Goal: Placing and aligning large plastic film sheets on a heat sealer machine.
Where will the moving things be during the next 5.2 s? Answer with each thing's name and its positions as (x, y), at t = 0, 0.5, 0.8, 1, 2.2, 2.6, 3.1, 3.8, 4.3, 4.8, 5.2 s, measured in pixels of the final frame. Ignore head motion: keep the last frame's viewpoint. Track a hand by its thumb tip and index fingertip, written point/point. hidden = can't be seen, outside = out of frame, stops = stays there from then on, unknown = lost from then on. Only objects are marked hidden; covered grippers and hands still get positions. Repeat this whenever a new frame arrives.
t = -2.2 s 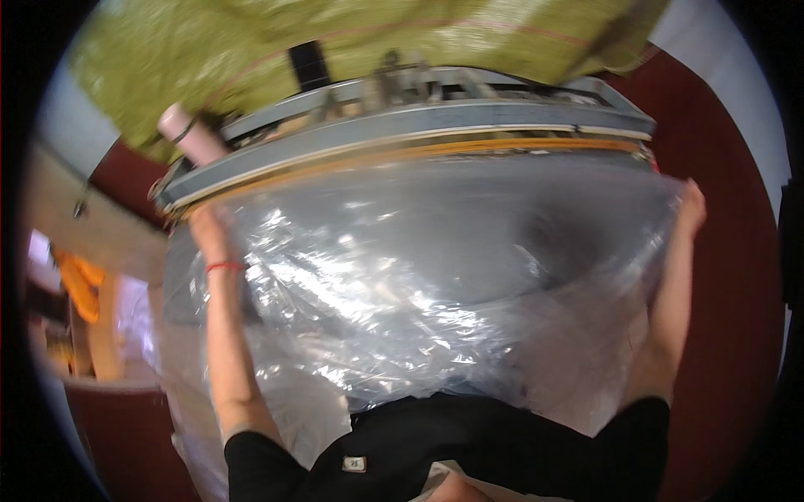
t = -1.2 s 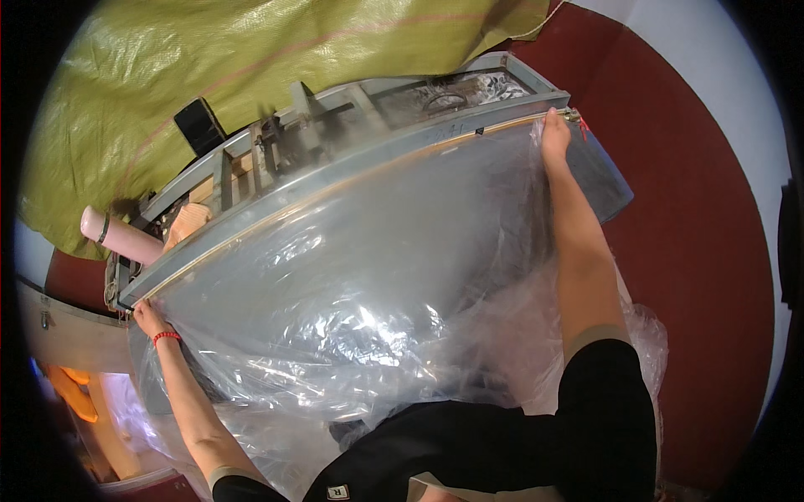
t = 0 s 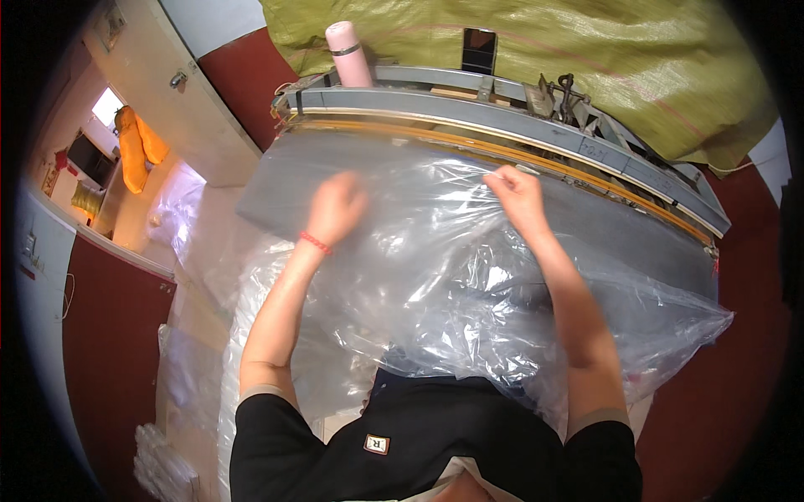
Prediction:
large clear plastic film sheet: (459, 282) (476, 307) (469, 304) (468, 313) (442, 299) (453, 300) (453, 306) (524, 274) (534, 263) (515, 266) (464, 275)
left hand: (362, 191)/(362, 187) (366, 338)/(377, 342) (298, 206)/(306, 197) (405, 315)/(413, 278) (316, 225)/(312, 204) (331, 187)/(326, 185) (341, 190)/(337, 184) (293, 134)/(294, 140) (293, 127)/(292, 135) (304, 135)/(304, 132) (324, 157)/(325, 154)
right hand: (491, 178)/(493, 183) (711, 288)/(710, 292) (713, 291)/(710, 297) (712, 294)/(709, 300) (718, 338)/(714, 341) (717, 340)/(715, 341) (726, 351)/(721, 345) (709, 251)/(708, 256) (706, 243)/(705, 247) (715, 254)/(714, 254) (702, 212)/(710, 203)

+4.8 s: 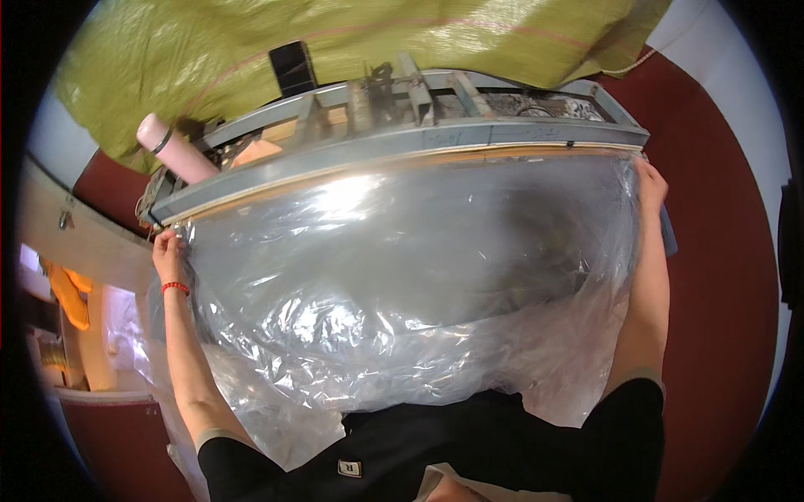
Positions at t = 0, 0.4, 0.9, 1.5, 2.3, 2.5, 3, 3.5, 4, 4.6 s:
large clear plastic film sheet: (408, 289) (359, 322) (340, 350) (395, 341) (384, 335) (380, 333) (389, 332) (427, 286) (433, 280) (434, 303)
left hand: (173, 236)/(172, 234) (183, 270)/(183, 267) (192, 318)/(187, 313) (372, 396)/(376, 386) (244, 313)/(223, 286) (245, 302)/(226, 281) (228, 257)/(220, 252) (188, 217)/(193, 224) (185, 215)/(192, 220) (256, 229)/(256, 235)
right hand: (644, 163)/(643, 162) (613, 136)/(621, 121) (293, 254)/(299, 252) (561, 181)/(563, 188) (633, 217)/(636, 224) (642, 218)/(642, 223) (664, 216)/(662, 218) (615, 149)/(616, 154) (619, 151)/(623, 155) (686, 226)/(689, 231)

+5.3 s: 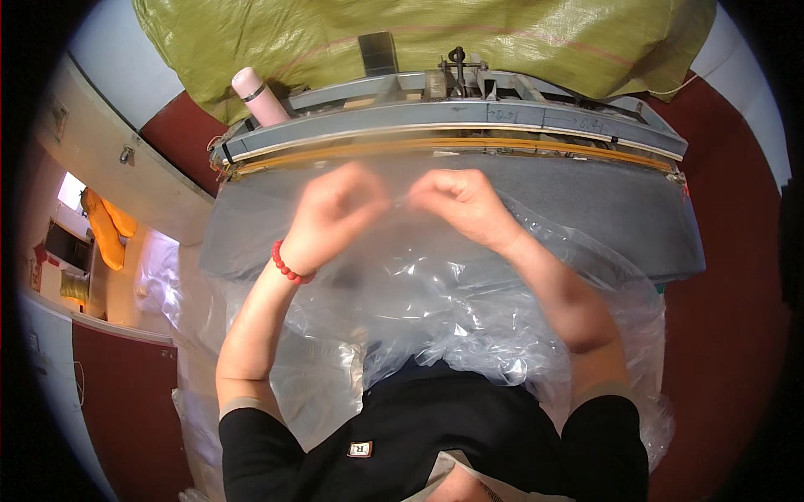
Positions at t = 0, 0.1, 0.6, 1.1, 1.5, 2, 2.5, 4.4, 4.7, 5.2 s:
large clear plastic film sheet: (440, 295) (435, 296) (411, 276) (425, 284) (504, 273) (522, 275) (481, 323) (420, 303) (432, 311) (432, 294)
left hand: (386, 207)/(376, 198) (380, 201)/(371, 192) (311, 250)/(308, 237) (281, 226)/(262, 208) (307, 179)/(298, 163) (627, 336)/(625, 325) (208, 450)/(225, 457) (232, 251)/(226, 235) (353, 325)/(339, 300) (266, 260)/(261, 244)
right hand: (418, 206)/(410, 202) (414, 202)/(407, 205) (603, 150)/(594, 151) (692, 226)/(694, 233) (686, 218)/(686, 221) (689, 220)/(688, 229) (691, 223)/(691, 228) stops

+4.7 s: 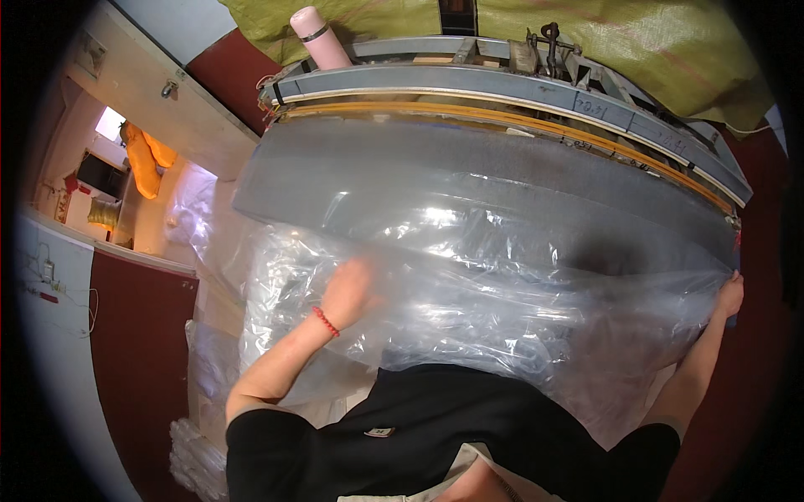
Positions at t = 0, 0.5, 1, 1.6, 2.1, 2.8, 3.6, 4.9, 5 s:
large clear plastic film sheet: (471, 295) (478, 280) (476, 283) (473, 289) (523, 272) (534, 242) (459, 240) (482, 265) (500, 261)
left hand: (387, 294)/(377, 266) (307, 218)/(305, 199) (349, 180)/(342, 157) (358, 179)/(352, 171) (327, 135)/(333, 143) (316, 108)/(312, 117) (272, 141)/(266, 139) (351, 148)/(353, 152) (369, 131)/(363, 128)
right hand: (737, 270)/(736, 276) (736, 272)/(736, 279) (737, 272)/(737, 278) (755, 298)/(750, 294) (758, 272)/(752, 268) (722, 205)/(723, 216) (501, 153)/(510, 155) (703, 253)/(703, 255) (702, 256)/(701, 257)

